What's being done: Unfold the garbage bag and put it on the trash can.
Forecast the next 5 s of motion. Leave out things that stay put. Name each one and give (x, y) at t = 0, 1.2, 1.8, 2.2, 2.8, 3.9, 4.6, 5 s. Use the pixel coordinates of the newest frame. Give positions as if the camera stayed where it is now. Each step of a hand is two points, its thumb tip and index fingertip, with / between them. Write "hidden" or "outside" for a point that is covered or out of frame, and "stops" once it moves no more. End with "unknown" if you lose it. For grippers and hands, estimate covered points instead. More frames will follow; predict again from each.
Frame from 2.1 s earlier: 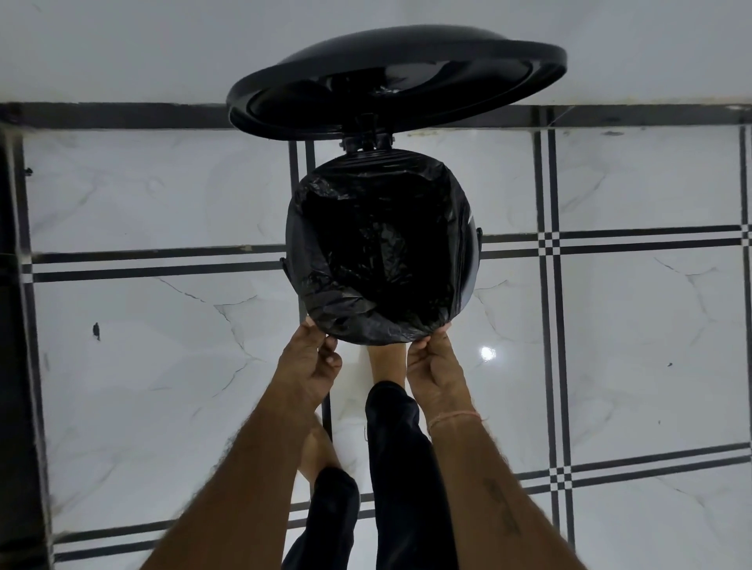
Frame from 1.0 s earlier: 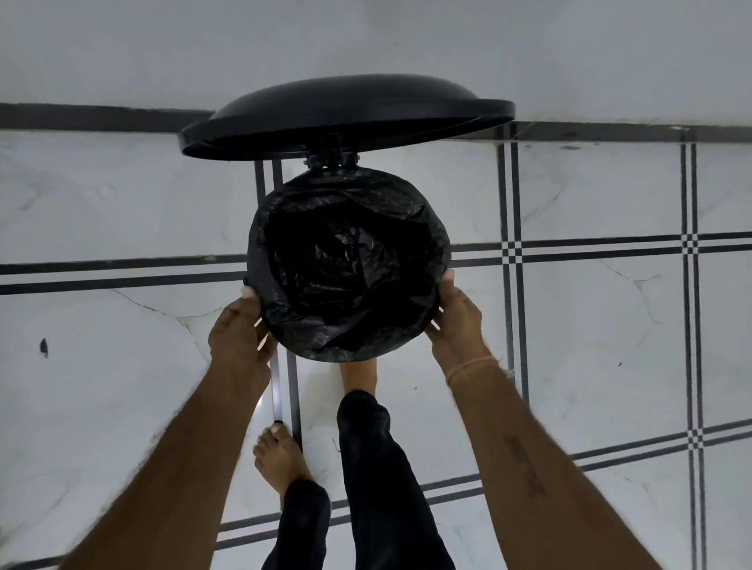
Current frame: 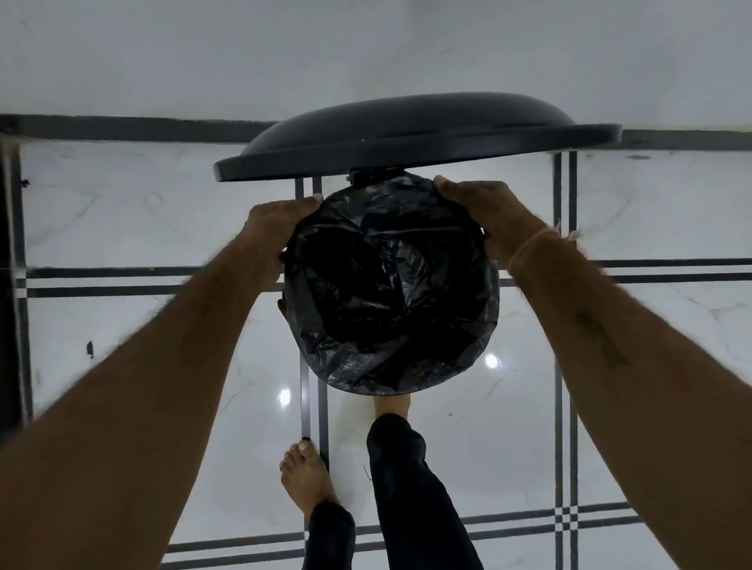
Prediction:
left hand: (326, 195)/(327, 214) (279, 259)/(298, 270) (289, 331)/(319, 335) (301, 346)/(329, 344) (291, 327)/(312, 319) (287, 326)/(314, 323) stops
right hand: (434, 183)/(440, 210) (493, 238)/(471, 256) (476, 332)/(457, 331) (465, 346)/(449, 339) (351, 296)/(356, 287) (342, 314)/(341, 298) (323, 287)/(328, 259) (354, 268)/(364, 256)

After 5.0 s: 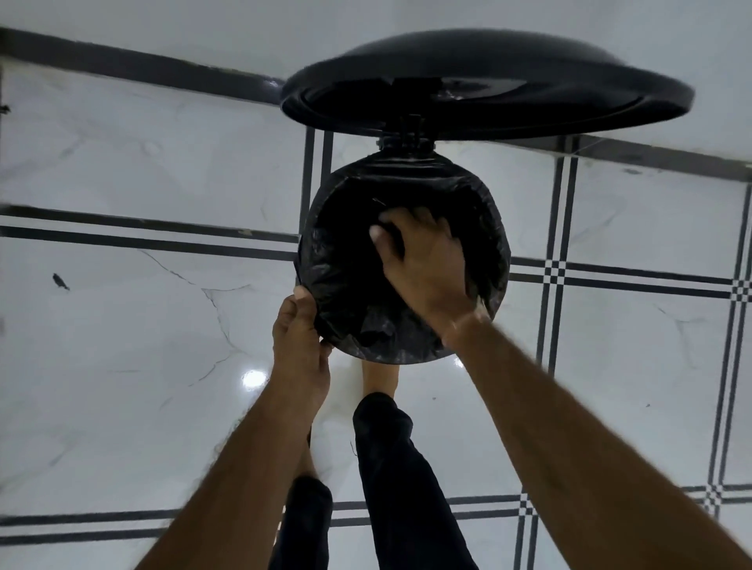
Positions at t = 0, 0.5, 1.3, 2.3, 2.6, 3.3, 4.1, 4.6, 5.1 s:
black plastic garbage bag: (403, 259) (456, 257) (489, 281) (584, 246) (540, 224) (534, 180) (513, 222) (489, 247) (497, 267)
left hand: (303, 286)/(328, 288) (286, 298)/(325, 302) (309, 310)/(335, 301) (302, 213)/(319, 231) (305, 187)/(326, 206) (358, 153)/(363, 175) (297, 222)/(323, 235) (297, 247)/(312, 249) (294, 256)/(310, 252)
right hand: (376, 232)/(384, 224) (425, 306)/(439, 281) (504, 329)/(464, 315) (516, 225)/(495, 248) (493, 202)/(485, 215) (440, 157)/(441, 173) (509, 225)/(482, 234) (502, 270)/(483, 278) (509, 275)/(482, 281)

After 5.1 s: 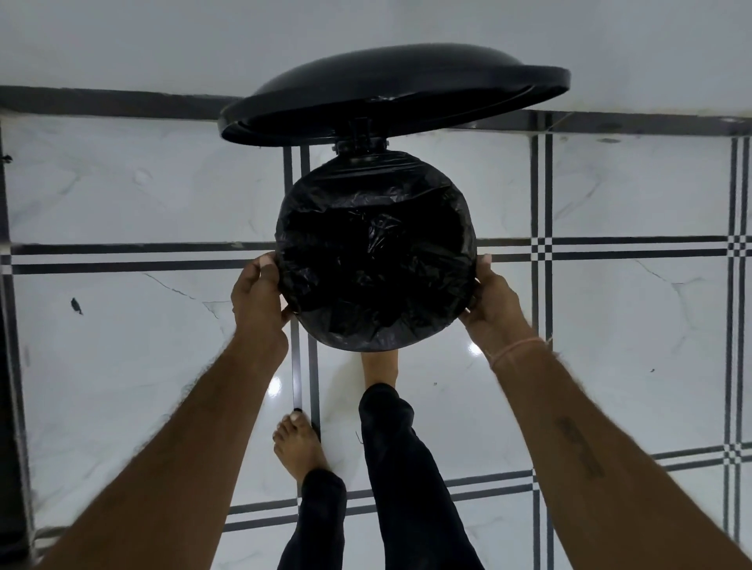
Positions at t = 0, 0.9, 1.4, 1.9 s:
round black trash can lid: (394, 94) (394, 94) (391, 198) (379, 256)
left hand: (270, 263)/(284, 258) (214, 224)/(242, 247) (309, 181)/(290, 194) (339, 305)/(284, 249)
right hand: (477, 257)/(455, 266) (542, 203)/(532, 209) (490, 170)/(480, 192) (421, 279)/(473, 242)

